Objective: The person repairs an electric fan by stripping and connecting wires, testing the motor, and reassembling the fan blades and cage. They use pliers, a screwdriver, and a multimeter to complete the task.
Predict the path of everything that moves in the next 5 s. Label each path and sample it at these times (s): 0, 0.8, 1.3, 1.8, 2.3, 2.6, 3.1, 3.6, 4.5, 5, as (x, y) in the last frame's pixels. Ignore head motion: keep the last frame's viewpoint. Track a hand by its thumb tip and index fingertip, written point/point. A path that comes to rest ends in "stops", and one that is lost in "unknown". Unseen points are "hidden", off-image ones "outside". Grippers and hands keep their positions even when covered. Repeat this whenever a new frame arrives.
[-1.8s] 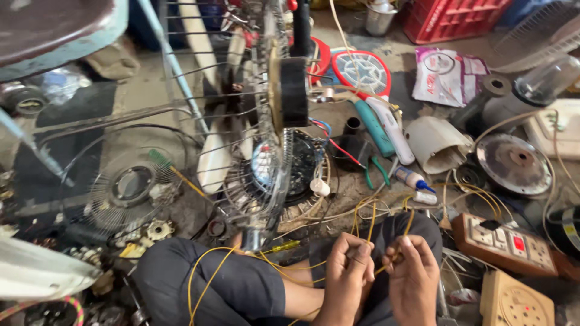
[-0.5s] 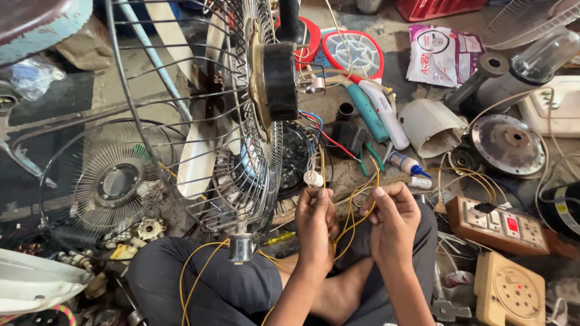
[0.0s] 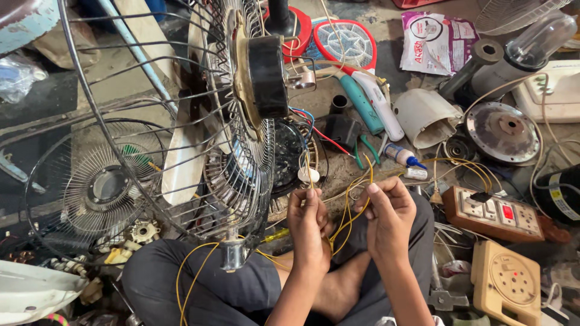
yellow test wires: (347, 216) (346, 218) (344, 217) (345, 216) (344, 216) (344, 216) (344, 219) (340, 226) (344, 221) (344, 221)
left hand: (311, 191)/(316, 196) (309, 193)/(313, 198) (307, 192)/(313, 197) (307, 192)/(312, 197) (306, 191)/(312, 195) (305, 191)/(311, 196) (306, 193)/(311, 197) (298, 197)/(303, 203) (305, 194)/(309, 199) (304, 194)/(307, 198)
right hand: (372, 187)/(376, 193) (365, 191)/(367, 196) (364, 190)/(366, 195) (363, 190)/(365, 195) (364, 189)/(366, 194) (362, 189)/(365, 194) (363, 193)/(366, 197) (354, 196)/(356, 202) (360, 191)/(363, 198) (359, 192)/(363, 198)

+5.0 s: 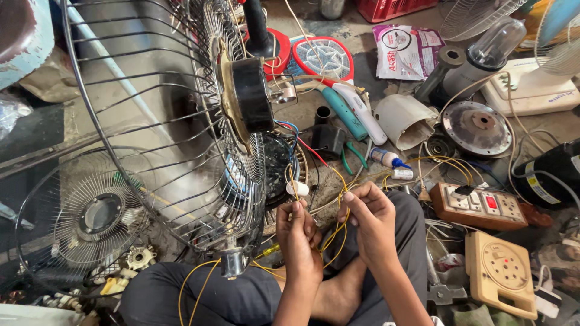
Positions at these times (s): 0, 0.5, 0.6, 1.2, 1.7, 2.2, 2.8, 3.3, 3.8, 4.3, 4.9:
right hand: (349, 195)/(353, 201) (350, 196)/(353, 200) (350, 195)/(354, 201) (354, 195)/(358, 201) (355, 194)/(359, 200) (358, 194)/(362, 201) (361, 193)/(363, 200) (354, 193)/(358, 199) stops

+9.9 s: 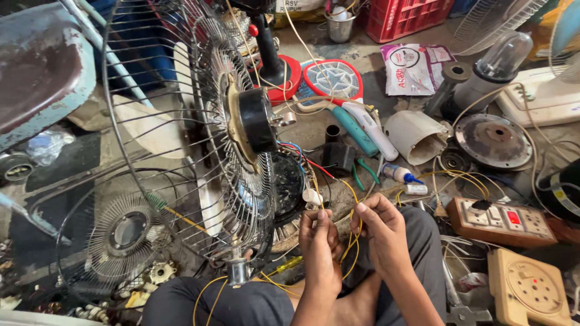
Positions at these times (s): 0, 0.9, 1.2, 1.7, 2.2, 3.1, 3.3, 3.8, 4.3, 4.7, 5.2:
yellow test wires: (353, 237) (358, 235) (361, 230) (360, 241) (355, 229) (339, 240) stops
left hand: (322, 212)/(327, 216) (342, 231)/(346, 235) (364, 251)/(363, 254) (376, 248)/(369, 247) (363, 236)/(359, 235) (297, 285)/(297, 262) (129, 247)/(120, 212) (199, 242)/(214, 225) (225, 258)/(233, 247) (183, 141)/(181, 114) (209, 151)/(205, 115)
right hand: (362, 206)/(364, 212) (379, 227)/(374, 225) (379, 248)/(377, 246) (497, 265)/(503, 264) (463, 207)/(488, 212) (413, 235)/(419, 224) (411, 243)/(418, 234) (417, 248)/(422, 239) stops

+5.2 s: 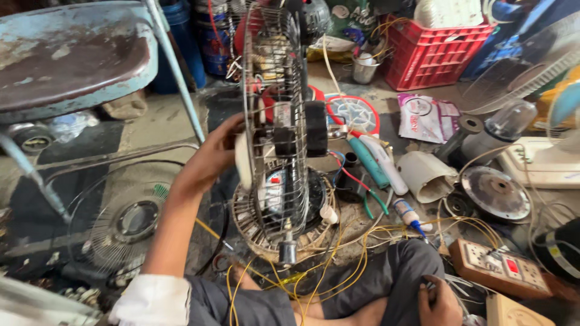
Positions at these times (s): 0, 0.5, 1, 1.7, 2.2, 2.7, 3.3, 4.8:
table fan with wire cage: (281, 143) (281, 143) (278, 145) (269, 148) (251, 144) (243, 143) (222, 151) (257, 134)
dark metal pipe: (348, 170) (348, 170) (348, 170) (348, 170) (348, 170) (381, 145) (358, 145) (343, 153)
left hand: (253, 152)/(253, 121) (240, 160)/(252, 137) (226, 166)/(237, 163) (225, 209)/(237, 203) (197, 152)/(208, 145) (195, 163)/(209, 157) (172, 176)/(188, 170) (216, 105)/(223, 92)
right hand: (422, 284)/(428, 275) (423, 287)/(428, 279) (422, 289)/(428, 280) (444, 286)/(442, 288) (365, 183)/(378, 169) (385, 144)/(386, 147) (327, 149)/(343, 136) (326, 168)/(336, 147)

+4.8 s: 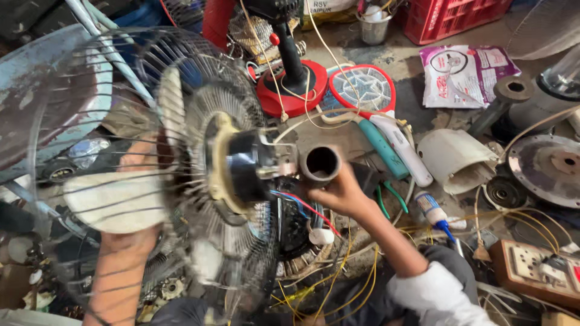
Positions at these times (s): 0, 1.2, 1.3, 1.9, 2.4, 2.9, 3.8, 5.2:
table fan with wire cage: (195, 177) (197, 173) (221, 175) (243, 168) (243, 168) (223, 179) stops
dark metal pipe: (321, 168) (306, 177) (342, 169) (432, 297) (345, 296) (316, 311) (323, 275) (278, 107)
left hand: (129, 158)/(150, 130) (121, 107)/(156, 103) (131, 96)/(167, 95) (226, 282)/(233, 258) (134, 247)/(167, 219) (33, 198)/(141, 157) (155, 282)/(193, 285) (107, 243)/(148, 239)
right hand: (307, 186)/(314, 159) (305, 195)/(321, 159) (329, 187)/(346, 159) (407, 283)/(423, 265) (351, 298)/(376, 256) (339, 288)/(347, 261) (344, 256)/(359, 223) (317, 107)/(300, 69)

